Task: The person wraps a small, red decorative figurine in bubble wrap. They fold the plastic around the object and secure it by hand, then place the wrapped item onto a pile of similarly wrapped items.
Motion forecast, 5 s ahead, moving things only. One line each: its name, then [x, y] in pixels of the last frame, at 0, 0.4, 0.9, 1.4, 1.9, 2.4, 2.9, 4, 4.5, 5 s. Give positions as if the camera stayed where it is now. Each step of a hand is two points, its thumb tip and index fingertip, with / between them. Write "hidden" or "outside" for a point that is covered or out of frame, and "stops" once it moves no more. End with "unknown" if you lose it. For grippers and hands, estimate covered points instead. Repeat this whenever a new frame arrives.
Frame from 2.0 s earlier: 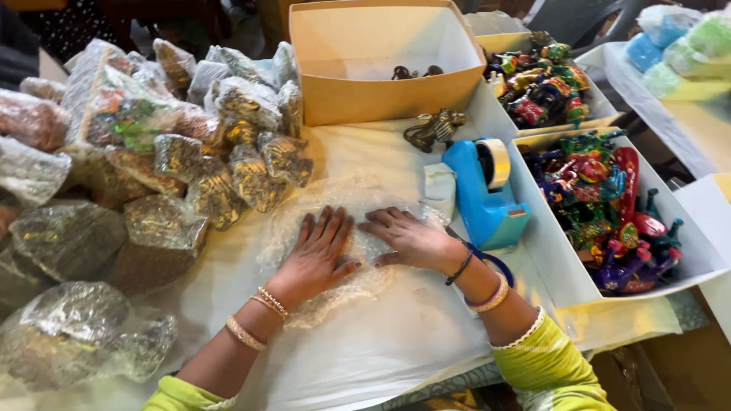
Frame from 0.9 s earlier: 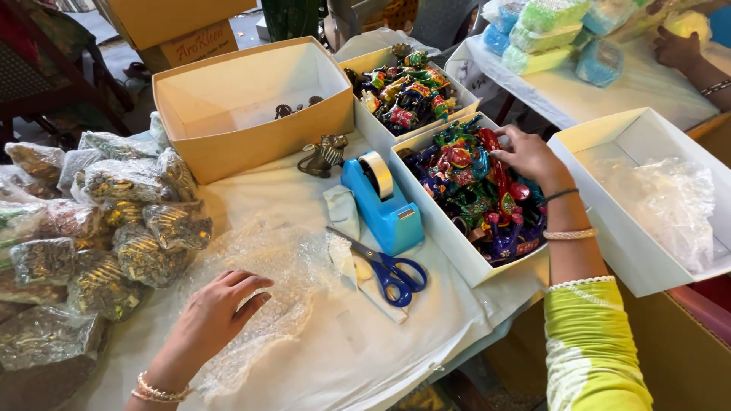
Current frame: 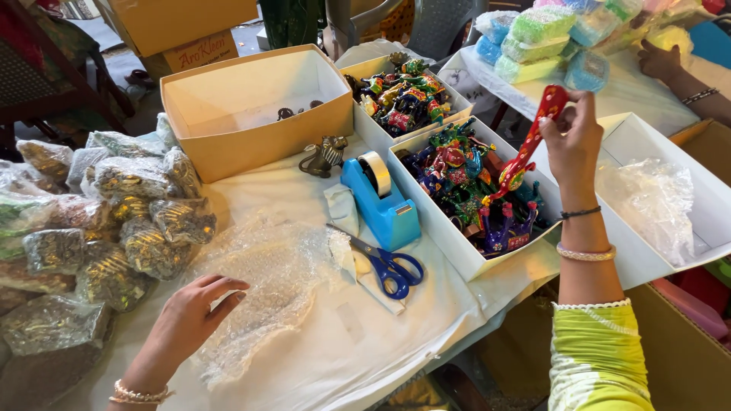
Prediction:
red peacock figurine: [524, 152] [446, 156] [274, 263] [264, 269] [253, 275] [255, 273] [257, 275] [293, 242] [342, 214] [290, 246]
white wiping cloth: [342, 220] [342, 220] [342, 220] [342, 220] [342, 220] [342, 220] [349, 219] [364, 218] [329, 247] [325, 233]
left hand: [242, 299]/[247, 287] [226, 293]/[230, 283] [226, 305]/[224, 275] [212, 286]/[208, 269] [199, 275]/[200, 269] [210, 282]/[199, 266] [223, 279]/[221, 273] [252, 240]/[258, 241] [270, 248]/[267, 240] [261, 240]/[266, 239]
right hand: [541, 119]/[559, 99] [472, 125]/[493, 108] [278, 222]/[276, 197] [288, 227]/[287, 207] [289, 236]/[300, 230] [307, 205]/[309, 213] [357, 258]/[340, 218] [370, 194]/[368, 182] [263, 256]/[257, 234] [322, 198]/[327, 194]

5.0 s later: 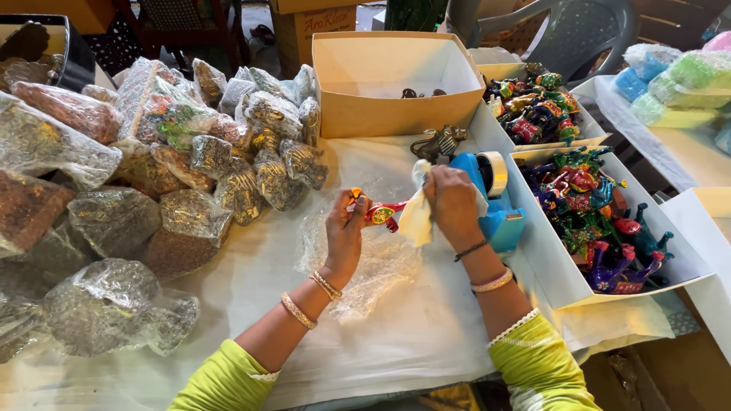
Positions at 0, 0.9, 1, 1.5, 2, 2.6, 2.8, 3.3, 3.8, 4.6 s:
red peacock figurine: [385, 213] [417, 213] [412, 211] [364, 187] [392, 190] [401, 209] [374, 196] [365, 196] [363, 208] [365, 233]
white wiping cloth: [418, 211] [366, 199] [369, 192] [435, 172] [392, 198] [383, 226] [418, 227] [476, 242] [479, 230] [479, 230]
left hand: [364, 199]/[366, 200] [352, 206]/[356, 200] [340, 193]/[350, 200] [315, 176]/[327, 182] [357, 204]/[360, 205] [354, 197]/[361, 195] [319, 181]/[327, 183] [319, 181]/[325, 183] [328, 180]/[327, 174] [309, 215]/[306, 206]
right hand: [426, 178]/[431, 176] [379, 225]/[364, 204] [372, 231]/[355, 212] [477, 172]/[478, 158] [418, 195]/[401, 192] [391, 242]/[389, 230] [457, 209]/[462, 203] [530, 246]/[536, 237] [412, 218]/[405, 188] [411, 224]/[400, 218]

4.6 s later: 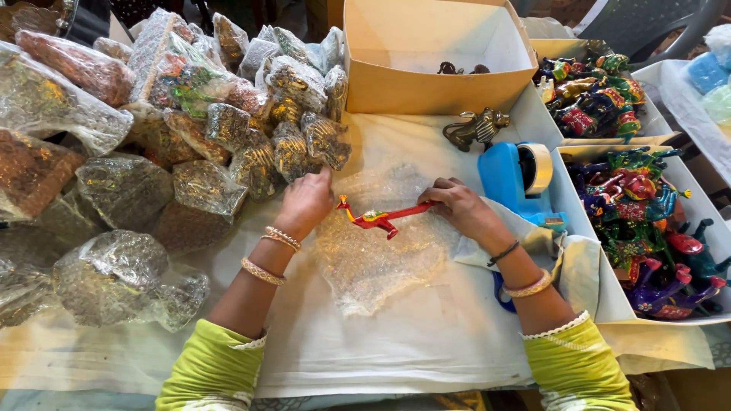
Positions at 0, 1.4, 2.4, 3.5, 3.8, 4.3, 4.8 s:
red peacock figurine: [384, 217] [394, 221] [398, 218] [394, 218] [393, 219] [387, 219] [386, 217]
left hand: [326, 191]/[323, 182] [371, 232]/[371, 200] [365, 230]/[376, 225] [365, 236]/[368, 207] [364, 232]/[367, 209] [352, 238]/[356, 211] [356, 226]/[359, 209]
right hand: [433, 210]/[422, 203] [467, 193]/[462, 181] [448, 222]/[431, 218] [427, 221]/[425, 204] [426, 221]/[424, 204] [427, 217]/[423, 201] [427, 214]/[421, 198]

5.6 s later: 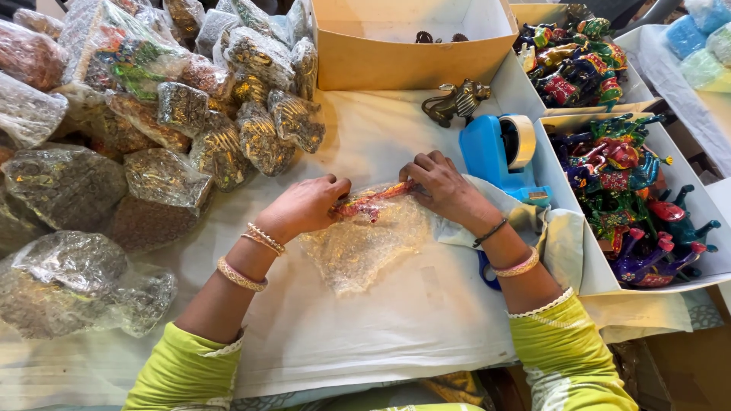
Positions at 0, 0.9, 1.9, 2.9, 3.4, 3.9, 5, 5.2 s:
red peacock figurine: [369, 203] [370, 201] [371, 202] [358, 216] [367, 220] [355, 217] [370, 204] [377, 205]
bubble wrap sheet: [364, 236] [367, 232] [365, 234] [356, 238] [362, 247] [355, 236] [351, 224] [350, 225]
left hand: [338, 213]/[341, 196] [339, 211]/[344, 196] [338, 210]/[339, 198] [338, 185]/[332, 178] [344, 237]/[354, 190] [321, 198]/[326, 177] [318, 188]/[310, 169] [310, 250]/[298, 228]
right hand: [412, 198]/[405, 181] [413, 196]/[405, 179] [410, 192]/[404, 179] [382, 223]/[384, 213] [397, 212]/[383, 191] [366, 233]/[357, 201] [382, 226]/[374, 190] [401, 219]/[398, 187]

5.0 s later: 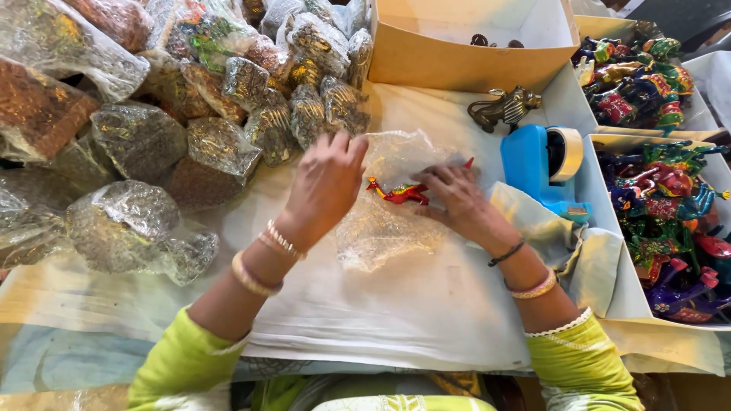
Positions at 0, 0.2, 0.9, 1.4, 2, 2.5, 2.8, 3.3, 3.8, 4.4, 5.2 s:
red peacock figurine: [408, 192] [416, 193] [416, 193] [416, 193] [412, 196] [432, 191] [485, 173] [467, 152] [394, 182] [391, 187] [394, 191]
bubble wrap sheet: [391, 205] [389, 207] [389, 207] [389, 207] [388, 217] [390, 208] [383, 190] [401, 188] [397, 201] [392, 201] [411, 205]
left hand: [360, 170]/[356, 151] [345, 228]/[336, 206] [336, 287]/[339, 261] [341, 225]/[329, 216] [406, 161]/[406, 156] [437, 146]/[423, 156] [423, 144]/[425, 148] [381, 183]/[376, 160] [373, 239]/[357, 219] [346, 160]/[344, 151] [363, 172]/[367, 160]
right hand: [416, 214]/[414, 179] [438, 208]/[438, 178] [476, 275]/[476, 253] [499, 263]/[502, 245] [445, 194]/[433, 180] [475, 177]/[457, 176] [533, 169]/[517, 166] [509, 154]/[500, 150] [431, 175]/[421, 168] [424, 177]/[413, 170] [455, 168]/[455, 146]

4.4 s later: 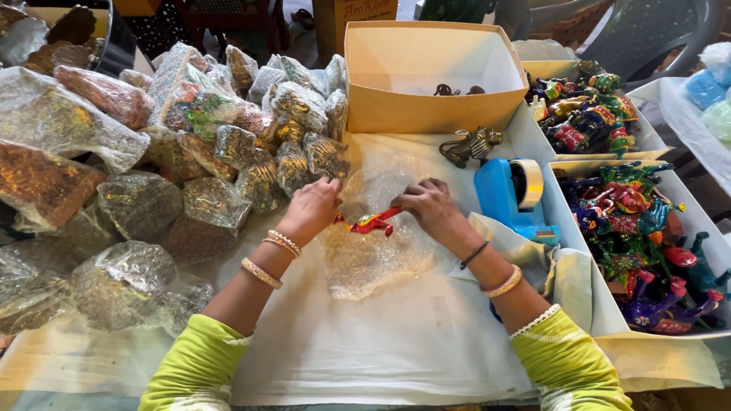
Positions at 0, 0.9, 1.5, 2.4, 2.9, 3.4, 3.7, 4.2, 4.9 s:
red peacock figurine: [377, 221] [381, 226] [381, 226] [380, 224] [389, 229] [393, 222] [392, 222] [398, 218] [407, 216]
bubble wrap sheet: [377, 234] [390, 237] [387, 238] [380, 245] [380, 250] [384, 250] [388, 247] [394, 243] [405, 241]
left hand: [334, 201]/[332, 193] [350, 210]/[353, 199] [340, 198]/[346, 189] [358, 226]/[354, 220] [369, 236]/[389, 213] [375, 232]/[387, 214] [377, 233]/[383, 208] [369, 230]/[389, 213] [367, 227]/[403, 212]
right hand: [406, 209]/[396, 204] [436, 199]/[433, 179] [424, 210]/[425, 195] [428, 234]/[421, 224] [422, 244]/[424, 233] [417, 236]/[410, 202] [424, 209]/[420, 204] [425, 200]/[426, 192] [445, 200]/[431, 189]

